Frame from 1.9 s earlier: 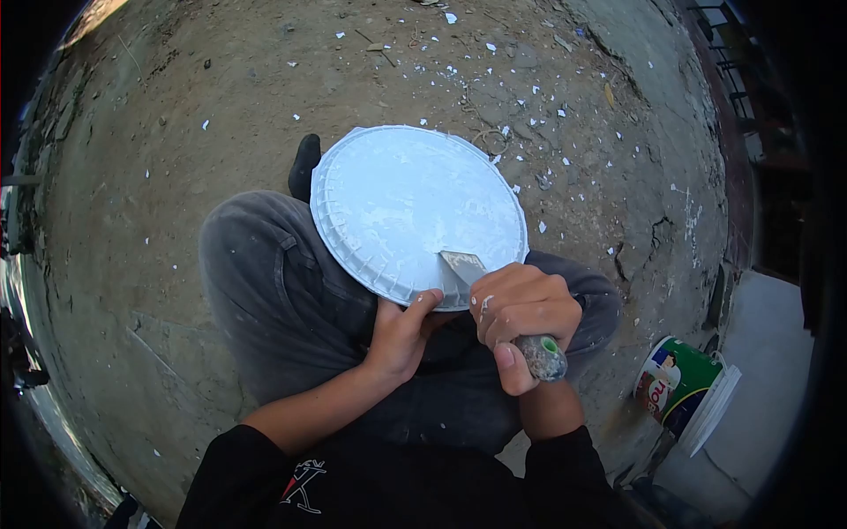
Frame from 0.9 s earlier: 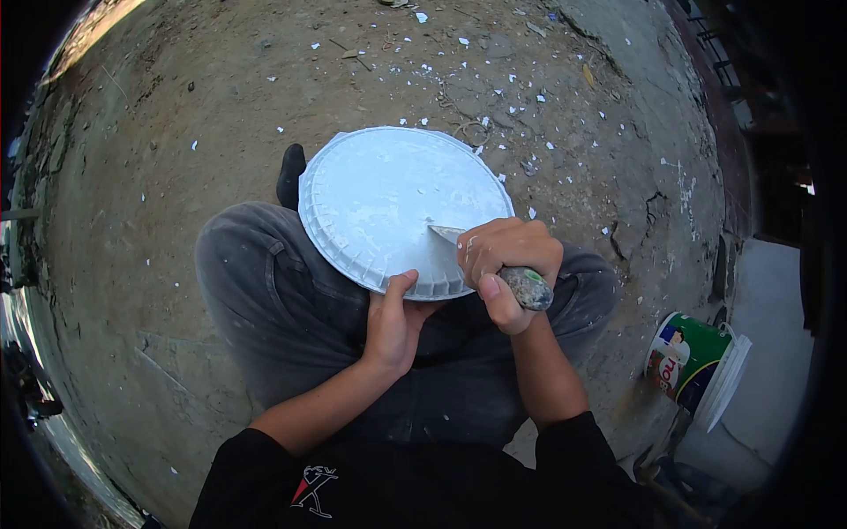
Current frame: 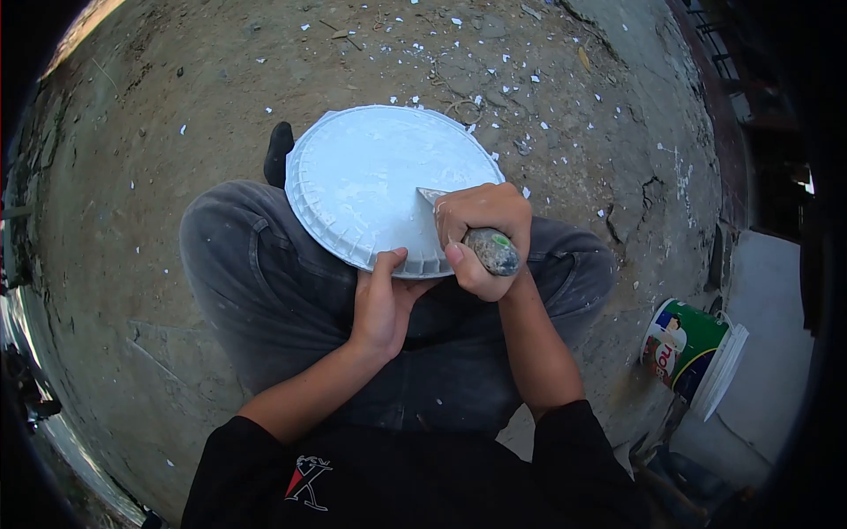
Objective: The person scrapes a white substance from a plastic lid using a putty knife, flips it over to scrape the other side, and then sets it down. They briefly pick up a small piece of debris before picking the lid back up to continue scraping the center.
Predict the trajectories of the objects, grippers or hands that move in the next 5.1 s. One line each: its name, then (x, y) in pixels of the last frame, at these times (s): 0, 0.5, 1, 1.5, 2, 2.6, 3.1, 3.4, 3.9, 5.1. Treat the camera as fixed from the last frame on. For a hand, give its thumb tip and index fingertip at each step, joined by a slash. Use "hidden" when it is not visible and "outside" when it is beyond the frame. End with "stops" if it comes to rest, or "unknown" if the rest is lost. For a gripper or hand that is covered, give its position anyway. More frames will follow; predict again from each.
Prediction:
putty knife with green-grey handle: (459, 220) (481, 252) (459, 237) (442, 240) (439, 230) (429, 247) (421, 223) (440, 237) (429, 233) (456, 201)
right hand: (451, 253)/(469, 261) (499, 310)/(511, 301) (471, 291)/(481, 285) (440, 284)/(456, 282) (452, 280)/(464, 276) (432, 280)/(458, 282) (432, 255)/(453, 262) (451, 256)/(462, 263) (422, 249)/(450, 254) (487, 162)/(492, 190)

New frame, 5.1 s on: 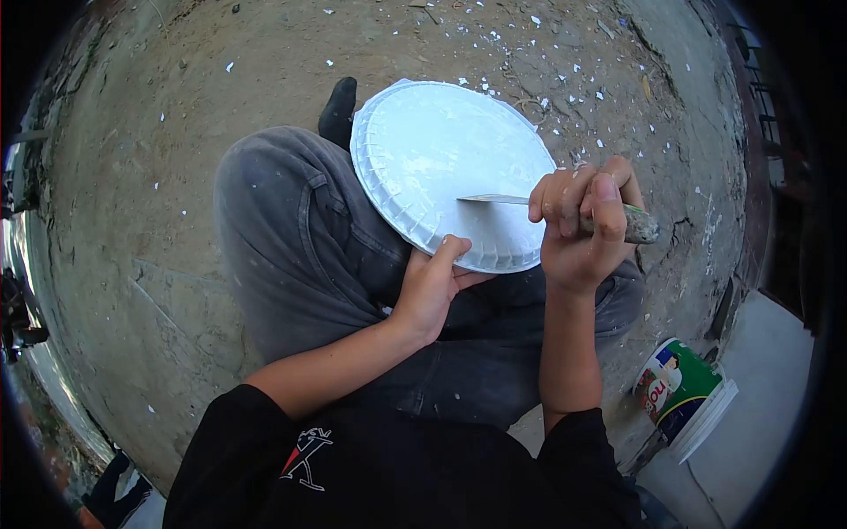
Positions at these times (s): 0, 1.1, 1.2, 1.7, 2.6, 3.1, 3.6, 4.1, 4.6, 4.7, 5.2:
putty knife with green-grey handle: (553, 208) (513, 188) (532, 205) (533, 212) (570, 228) (572, 225) (565, 222) (568, 219) (557, 218) (554, 220) (559, 227)
left hand: (459, 236)/(472, 221) (461, 235)/(478, 223) (461, 236)/(475, 221) (462, 237)/(475, 221) (484, 248)/(475, 218) (480, 249)/(476, 218) stops
right hand: (597, 180)/(587, 206) (514, 178)/(532, 197) (520, 188)/(536, 202) (549, 221)/(564, 230) (608, 227)/(609, 238) (609, 223)/(609, 233) (607, 221)/(604, 232) (617, 218)/(610, 234) (607, 212)/(604, 223) (602, 217)/(600, 228) (602, 221)/(603, 237)

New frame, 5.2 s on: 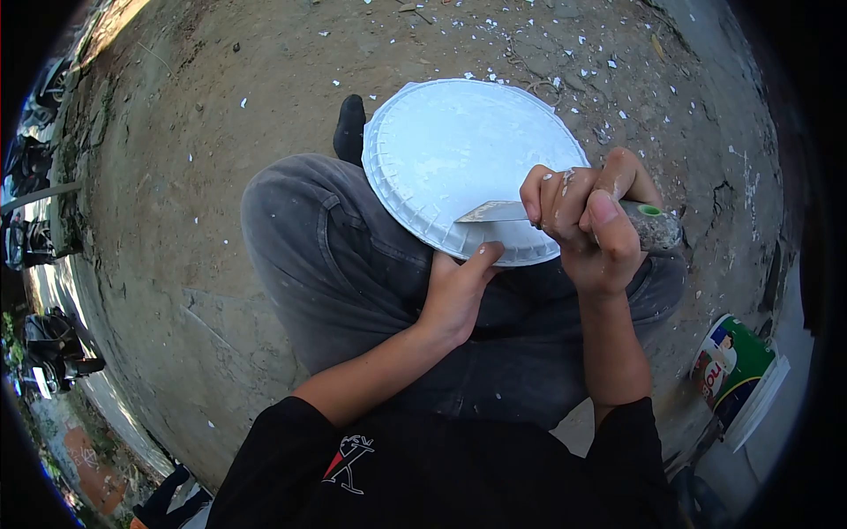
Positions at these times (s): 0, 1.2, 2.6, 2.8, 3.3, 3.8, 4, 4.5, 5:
putty knife with green-grey handle: (559, 216) (529, 218) (486, 213) (536, 222) (617, 231) (556, 331) (547, 319) (554, 291) (555, 287)
left hand: (497, 241)/(493, 214) (493, 233)/(484, 208) (491, 231)/(478, 203) (503, 237)/(480, 205) (506, 236)/(510, 214) (518, 254)/(509, 223) (520, 252)/(512, 223) (517, 248)/(506, 217) (515, 246)/(500, 213)
right hand: (603, 202)/(611, 219) (544, 219)/(560, 237) (474, 218)/(502, 221) (558, 234)/(582, 234) (660, 272)/(665, 271) (507, 415)/(539, 404) (502, 397)/(531, 389) (516, 361)/(547, 362) (526, 373)/(555, 367)

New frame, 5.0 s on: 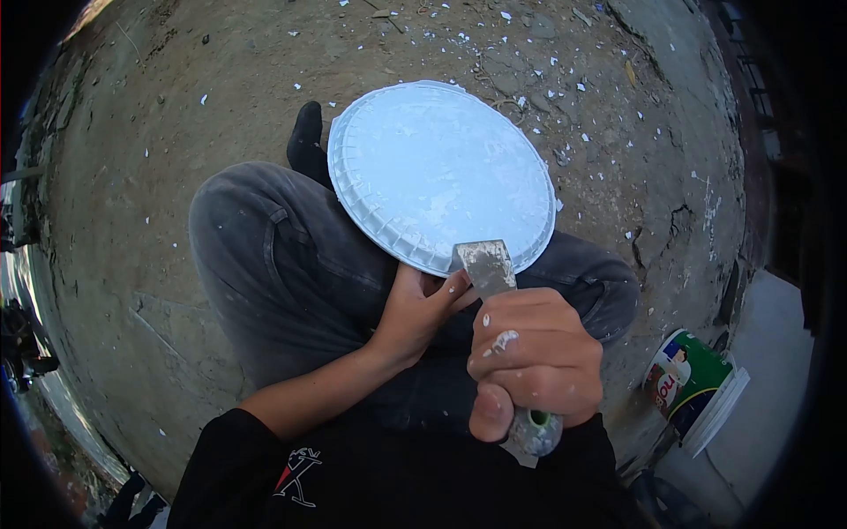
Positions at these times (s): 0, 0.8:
putty knife with green-grey handle: (504, 323) (515, 362)
right hand: (472, 408)/(502, 401) (471, 437)/(505, 429)

